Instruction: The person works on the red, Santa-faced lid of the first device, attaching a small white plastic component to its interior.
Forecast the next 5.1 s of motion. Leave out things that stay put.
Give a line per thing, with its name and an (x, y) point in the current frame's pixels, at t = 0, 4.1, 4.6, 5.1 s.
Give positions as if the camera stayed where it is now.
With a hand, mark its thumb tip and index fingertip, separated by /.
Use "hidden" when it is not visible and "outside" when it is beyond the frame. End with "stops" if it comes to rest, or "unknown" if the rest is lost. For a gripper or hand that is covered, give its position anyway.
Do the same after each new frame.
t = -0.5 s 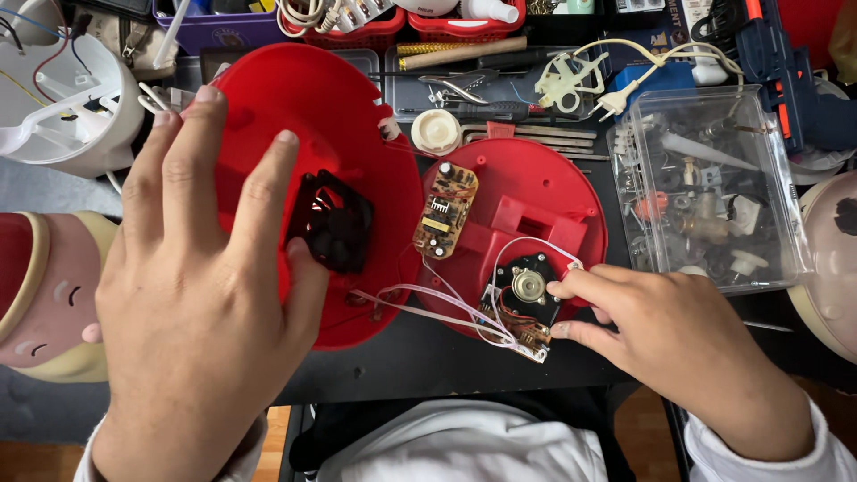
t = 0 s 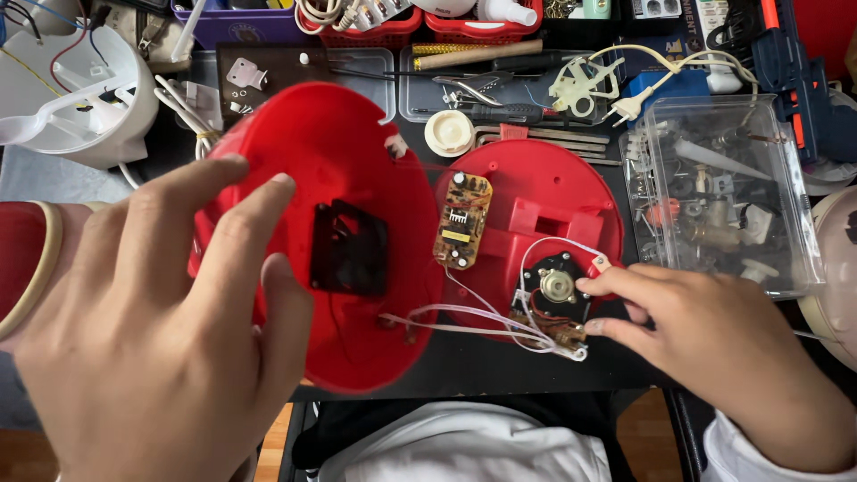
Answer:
red bowl-shaped housing with fan: (325, 238) (495, 314) (452, 312) (375, 308)
red round molded lid with circuit boards: (530, 230) (573, 211) (561, 218) (552, 225)
screwdriver with red and black handle: (803, 333) (688, 262) (701, 231) (698, 237)
left hand: (252, 245)/(280, 185) (477, 455)/(509, 442) unknown
right hand: (596, 332)/(587, 290) (645, 267)/(645, 262) (670, 227)/(670, 208) (660, 231)/(647, 225)

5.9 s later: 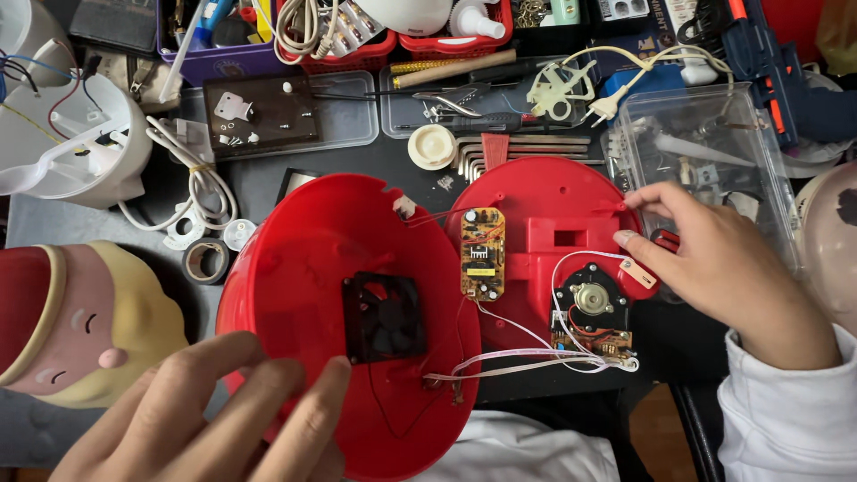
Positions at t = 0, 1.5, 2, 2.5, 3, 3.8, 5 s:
red bowl-shaped housing with fan: (351, 325) (422, 305) (502, 261) (517, 278) (472, 317) hidden hidden
red round molded lid with circuit boards: (549, 244) (674, 242) (705, 242) (747, 242) (556, 295) (540, 299) (544, 296)
screwdriver with red and black handle: (666, 241) hidden hidden hidden hidden (668, 366) (723, 319)
left hand: (288, 393)/(325, 354) (433, 395)/(396, 413) (514, 401)/(478, 391) (532, 452)/(552, 436) (511, 443)/(523, 435) (429, 307)/(407, 257) (425, 277)/(435, 211)
right hand: (624, 242)/(628, 208) (804, 223)/(802, 172) unknown

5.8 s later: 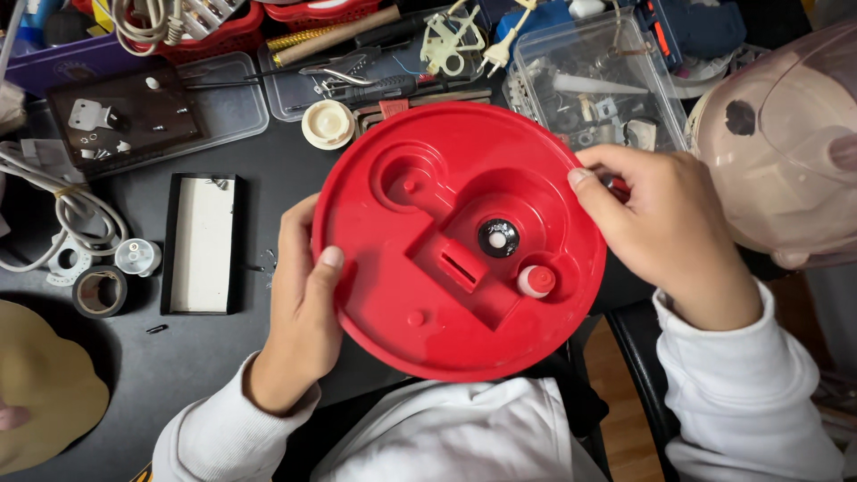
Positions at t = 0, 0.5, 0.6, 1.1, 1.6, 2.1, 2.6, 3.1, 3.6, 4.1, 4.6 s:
red bowl-shaped housing with fan: hidden hidden hidden hidden hidden hidden hidden (408, 355) (435, 336) (455, 305) (461, 302)
red round molded lid with circuit boards: (459, 241) (463, 243) (464, 232) (476, 225) (490, 221) (465, 221) (483, 223) (474, 190) (481, 174) (508, 156) (521, 156)
screwdriver with red and black handle: (616, 186) (636, 192) (627, 183) (632, 176) (643, 190) (635, 190) (705, 166) hidden hidden hidden hidden
left hand: (328, 251)/(335, 200) (325, 276)/(324, 219) (332, 286)/(327, 221) (376, 299)/(341, 221) (411, 362)/(346, 212) (374, 314)/(362, 203) (336, 248)/(367, 223) (345, 272)/(366, 267) (343, 281)/(347, 224) (381, 285)/(342, 187) (387, 290)/(345, 193)
right hand: (579, 177)/(570, 179) (579, 189)/(544, 148) (579, 188)/(549, 123) (579, 183)/(565, 103) (601, 152)/(574, 105) (596, 153)/(573, 120) (650, 170)/(642, 138) (646, 136)/(643, 131) (648, 130)/(642, 125) (660, 120)/(651, 107) (663, 117)/(664, 98)

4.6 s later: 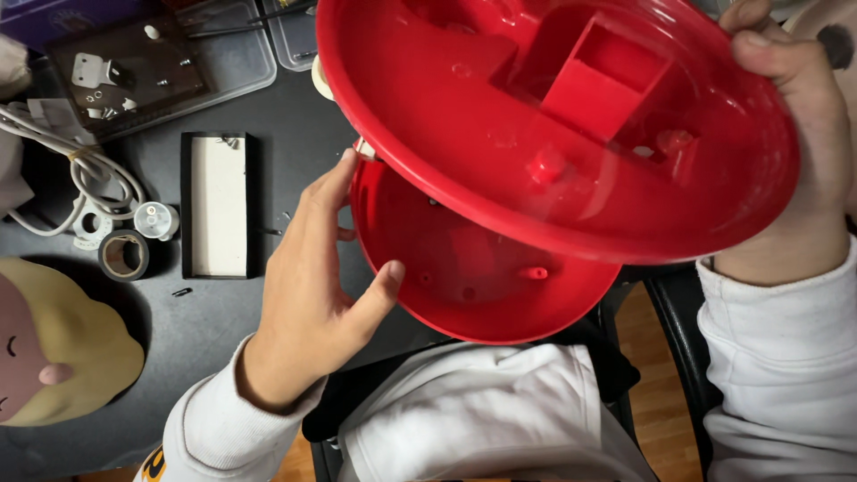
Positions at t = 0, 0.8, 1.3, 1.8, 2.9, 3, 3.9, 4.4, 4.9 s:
red round molded lid with circuit boards: (556, 107) (513, 155) (534, 184) (522, 191) (445, 249) (445, 252) (421, 262) (411, 260) (415, 245)
screwdriver with red and black handle: hidden (753, 127) (789, 122) outside hidden hidden hidden hidden hidden
left hand: (400, 262)/(353, 153) (387, 254)/(311, 143) (385, 252)/(322, 161) (377, 254)/(369, 178) (282, 307)/(298, 236) (279, 316)/(299, 238) (286, 300)/(280, 195) (268, 315)/(264, 190) (269, 300)/(279, 180)
right hand: (740, 51)/(745, 25) (685, 125)/(694, 83) (729, 116)/(713, 59) outside (567, 234)/(566, 198) (543, 233)/(535, 195) (510, 295)/(505, 155) (573, 271)/(533, 130) (579, 243)/(525, 127)

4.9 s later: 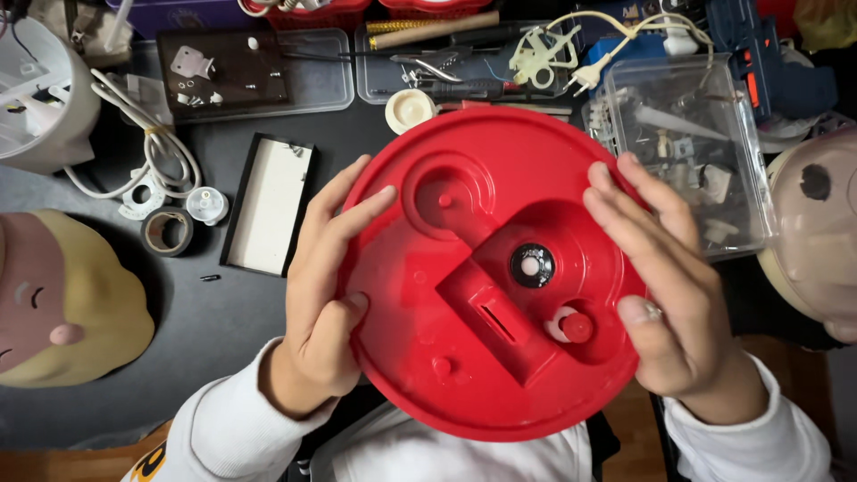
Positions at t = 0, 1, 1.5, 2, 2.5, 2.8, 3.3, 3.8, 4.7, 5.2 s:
red round molded lid with circuit boards: (493, 273) (491, 270) (485, 271) (474, 286) (479, 285) (476, 287) (461, 247) (457, 223) (480, 247) (477, 264)
left hand: (357, 296)/(385, 196) (340, 281)/(386, 175) (347, 230)/(423, 142) (388, 192)/(442, 139) (402, 181)/(437, 140) (403, 180)/(443, 151) (367, 160)/(409, 114) (356, 143)/(392, 86) (378, 143)/(404, 91) (395, 195)/(456, 120)
right hand: (634, 298)/(595, 196) (618, 334)/(567, 237) (584, 398)/(552, 284) (479, 432)/(473, 355) (475, 427)/(471, 361) (467, 432)/(468, 364) (476, 382)/(478, 319) (522, 362)/(489, 296) (485, 411)/(487, 354) (444, 413)/(453, 347)

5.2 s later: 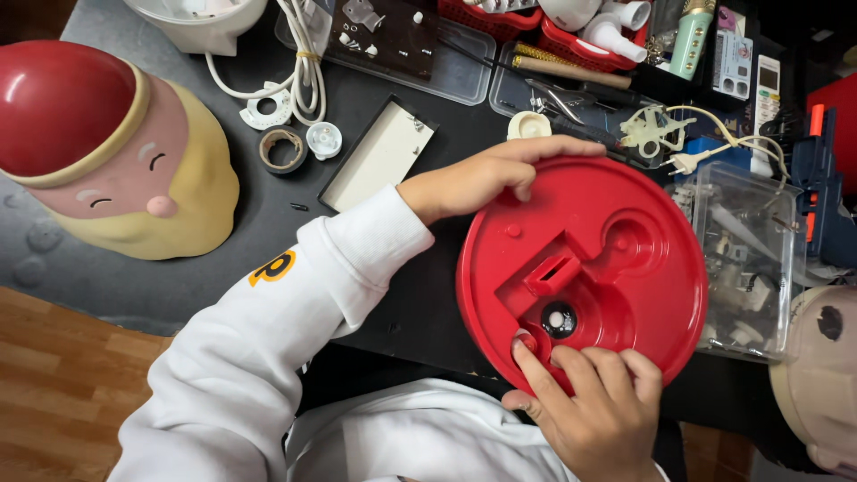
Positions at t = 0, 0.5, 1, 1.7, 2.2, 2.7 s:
red bowl-shaped housing with fan: hidden (467, 295) (478, 296) hidden hidden (559, 395)
red round molded lid with circuit boards: (581, 278) (588, 283) (594, 264) (601, 270) (625, 285) (603, 275)
left hand: (522, 194)/(604, 152) (524, 197)/(607, 151) (525, 177)/(590, 135) (539, 187)/(596, 150) (571, 204)/(623, 167) (520, 244)/(560, 200)
right hand: (504, 400)/(522, 346) (495, 390)/(521, 341) (521, 370)/(550, 338) (663, 372)/(662, 322) (694, 347)/(707, 300) (662, 305)/(657, 266)

